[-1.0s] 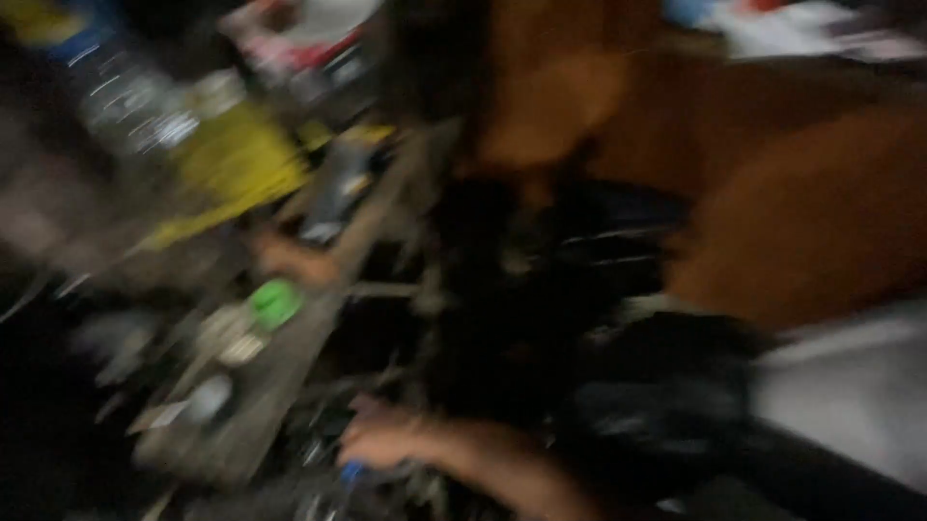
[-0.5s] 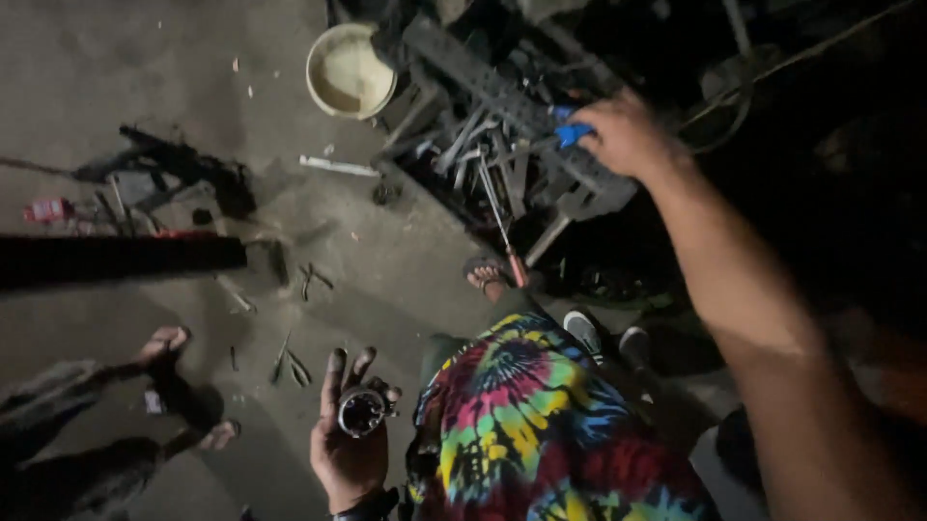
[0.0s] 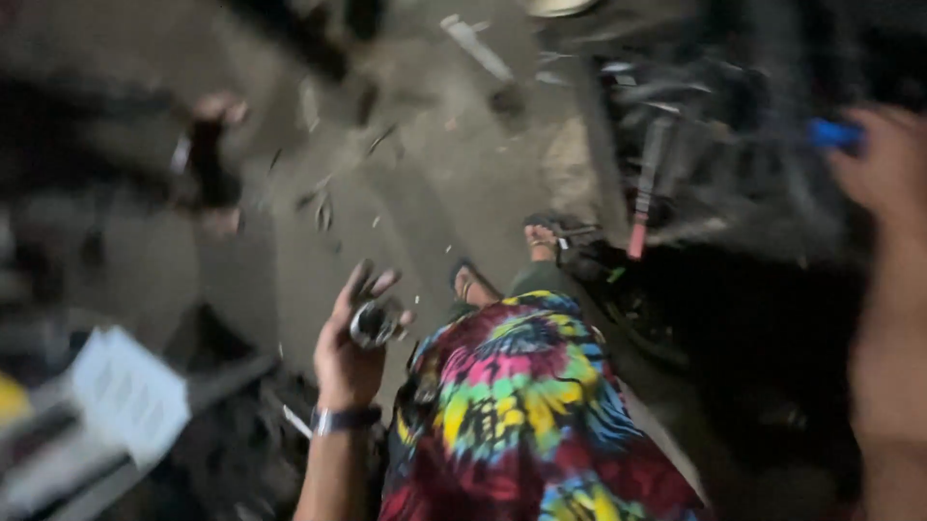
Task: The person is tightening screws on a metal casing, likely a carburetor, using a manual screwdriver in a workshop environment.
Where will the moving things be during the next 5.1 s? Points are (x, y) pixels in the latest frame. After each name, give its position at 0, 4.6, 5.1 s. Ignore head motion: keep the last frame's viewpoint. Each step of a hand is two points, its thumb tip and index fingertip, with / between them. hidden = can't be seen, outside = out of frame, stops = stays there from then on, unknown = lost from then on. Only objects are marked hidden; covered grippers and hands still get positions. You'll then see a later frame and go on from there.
round metal casing: (372, 323) (385, 295) (388, 294)
blue-handled soldering iron: (829, 133) (855, 136) (851, 130)
left hand: (351, 303)/(372, 265) (363, 283)/(386, 251) (359, 281)/(389, 247)
right hand: (830, 153)/(846, 119) (882, 145)/(895, 135) (864, 145)/(863, 116)

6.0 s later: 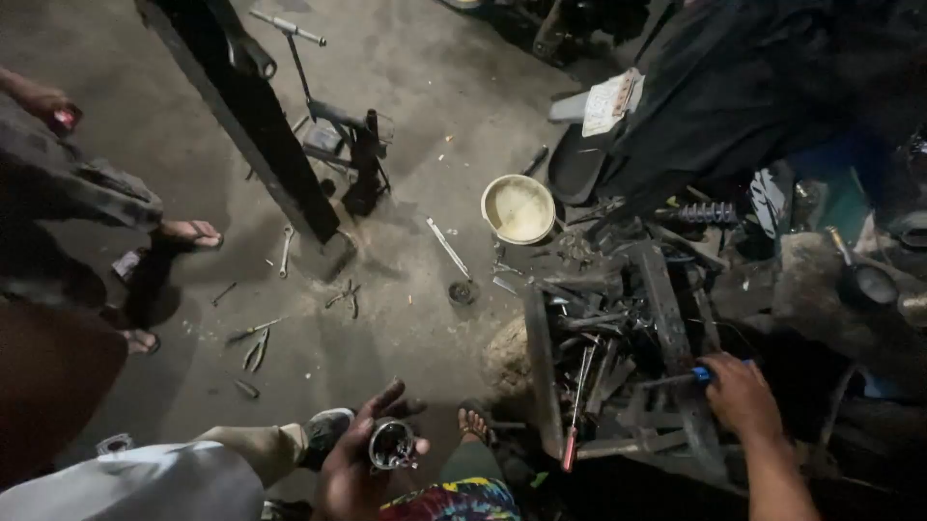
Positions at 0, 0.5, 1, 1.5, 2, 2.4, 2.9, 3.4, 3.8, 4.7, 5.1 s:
round metal casing: (391, 444) (384, 452) (396, 446) (402, 444) (409, 449) (410, 447) (407, 448) (406, 444) (407, 444) (408, 444) (400, 460)
left hand: (365, 423)/(395, 387) (360, 428)/(387, 395) (371, 425)/(401, 392) (379, 423)/(406, 392) (384, 429)/(414, 396) (391, 427)/(423, 409) (396, 433)/(414, 399) (395, 427)/(410, 392) (381, 423)/(405, 388) (392, 427)/(409, 389) (391, 433)/(396, 400)

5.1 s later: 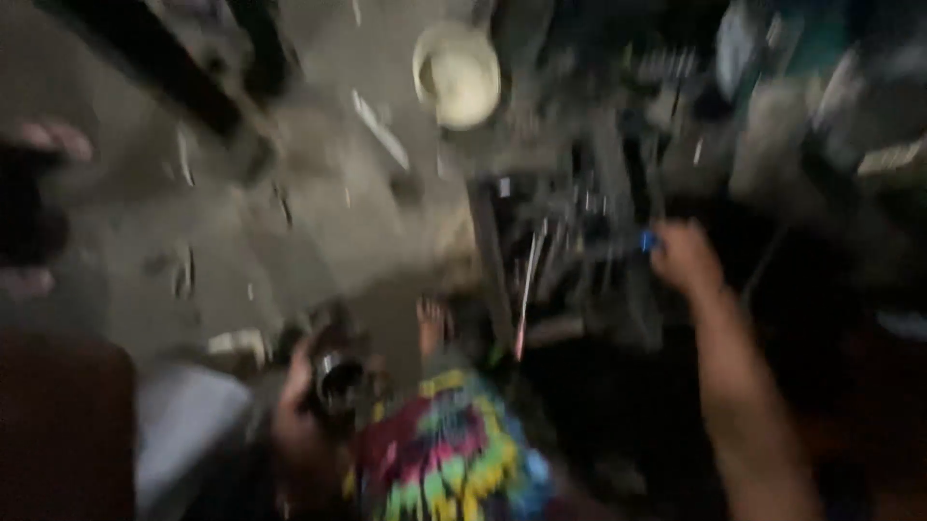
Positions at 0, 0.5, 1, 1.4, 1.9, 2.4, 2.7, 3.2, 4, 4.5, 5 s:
round metal casing: (339, 381) (349, 351) (347, 349) (347, 348) (343, 350) (340, 350) (339, 351) (338, 350) (321, 355) (294, 348) (262, 336)
left hand: (323, 357)/(326, 319) (317, 337)/(341, 296) (316, 333)/(338, 293) (317, 334)/(338, 293) (313, 335)/(333, 293) (310, 335)/(330, 296) (310, 335)/(329, 296) (305, 337)/(326, 298) (287, 347)/(309, 303) (253, 339)/(274, 297) (220, 335)/(241, 288)
right hand: (657, 246)/(654, 232) (653, 245)/(642, 221) (653, 243)/(641, 219) (653, 242)/(639, 224) (652, 245)/(639, 223) (652, 246)/(640, 218) (652, 247)/(641, 215) (652, 249)/(641, 212) (667, 250)/(663, 205) (672, 263)/(683, 238) (645, 292)/(650, 278)

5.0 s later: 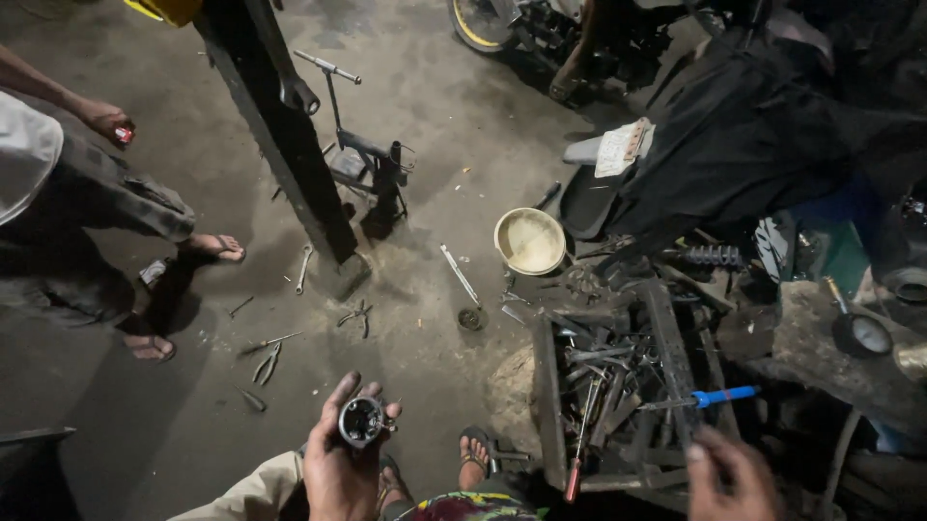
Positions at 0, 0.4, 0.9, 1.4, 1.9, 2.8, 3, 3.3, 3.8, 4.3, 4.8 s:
round metal casing: (361, 420) (358, 414) (356, 411) (364, 410) (387, 406) (418, 405) (421, 409) (418, 413) (389, 407) (390, 413) (402, 423)
small metal piece with copper wire: hidden (567, 427) hidden hidden hidden (447, 414) (443, 420) (476, 407) (524, 389) (545, 386) (544, 394)
left hand: (336, 409)/(354, 378) (331, 404)/(349, 371) (323, 401)/(345, 377) (331, 401)/(354, 377) (353, 397)/(378, 374) (384, 397)/(408, 368) (389, 403)/(414, 373) (383, 412)/(408, 386) (355, 414)/(381, 375) (356, 419)/(381, 382) (366, 409)/(399, 390)
right hand: (699, 446)/(703, 433) (577, 444)/(579, 429) (551, 432)/(543, 418) (519, 447)/(518, 425) (515, 454)/(514, 432) (452, 420)/(456, 403) (453, 420)/(454, 414) (463, 440)/(458, 428) (535, 407)/(545, 396) (552, 406)/(562, 392) (546, 411)/(558, 400)

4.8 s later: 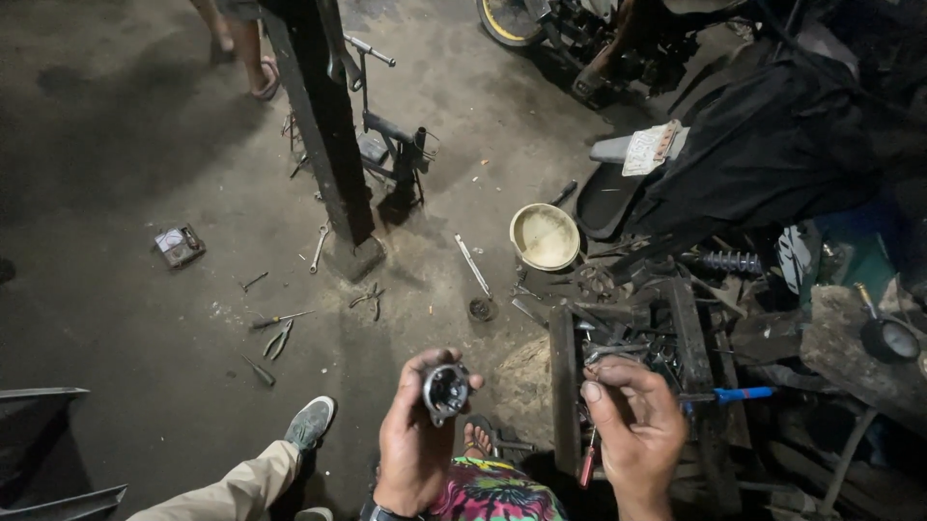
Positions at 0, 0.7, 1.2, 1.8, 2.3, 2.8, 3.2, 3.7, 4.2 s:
round metal casing: (446, 391) (515, 426) (494, 387) (503, 400) (489, 396) (482, 396) (471, 393) (410, 353) (447, 356)
small metal piece with copper wire: (588, 370) (549, 370) (561, 371) (559, 355) (562, 343) (566, 341) (573, 329) (599, 355) (492, 362)
left hand: (413, 374)/(443, 360) (500, 410)/(538, 373) (465, 383)/(493, 351) (479, 391)/(506, 358) (460, 388)/(485, 355) (451, 387)/(478, 355) (446, 387)/(469, 359) (384, 348)/(403, 321) (418, 349)/(442, 315)
right hand: (589, 387)/(603, 377) (559, 387)/(564, 377) (565, 379)/(582, 367) (562, 369)/(578, 361) (570, 363)/(571, 346) (576, 358)/(571, 344) (580, 341)/(586, 338) (612, 369)/(608, 360) (506, 373)/(505, 371)

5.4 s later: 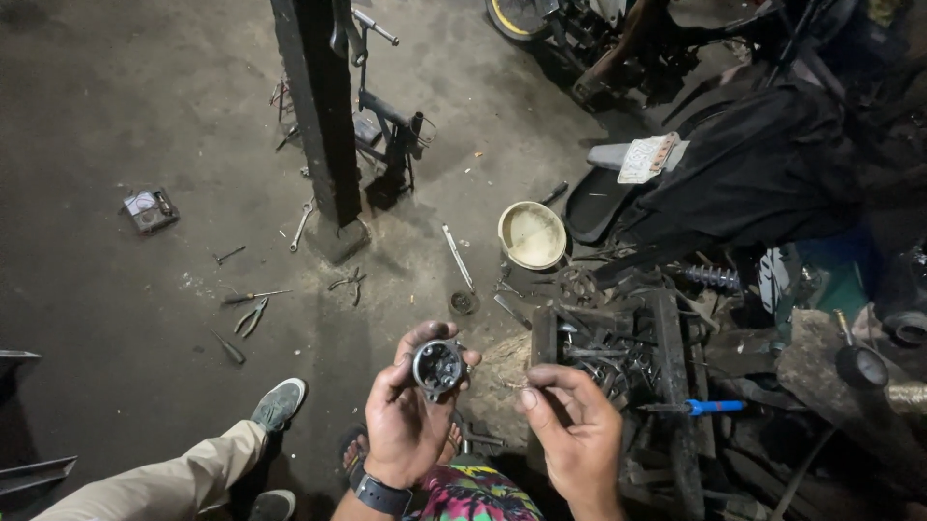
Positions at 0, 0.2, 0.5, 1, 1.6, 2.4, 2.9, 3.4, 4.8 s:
round metal casing: (437, 368) (445, 370) (460, 375) (463, 382) (467, 388) (468, 388) (467, 387) (472, 389) (469, 397)
small metal piece with copper wire: (516, 385) (520, 386) (525, 388) (523, 390) (515, 402) (511, 394) (503, 390) (498, 391) (487, 404)
left hand: (407, 363)/(436, 332) (414, 363)/(444, 334) (429, 365)/(460, 337) (431, 374)/(462, 342) (433, 381)/(467, 344) (434, 383)/(470, 346) (434, 384)/(469, 346) (443, 384)/(473, 346) (439, 394)/(470, 354)
right hand: (526, 395)/(532, 378) (529, 398)/(539, 382) (538, 402)/(544, 388) (543, 406)/(552, 397) (526, 414)/(539, 401) (522, 407)/(533, 394) (517, 402)/(527, 390) (509, 402)/(519, 388) (500, 407)/(494, 401)

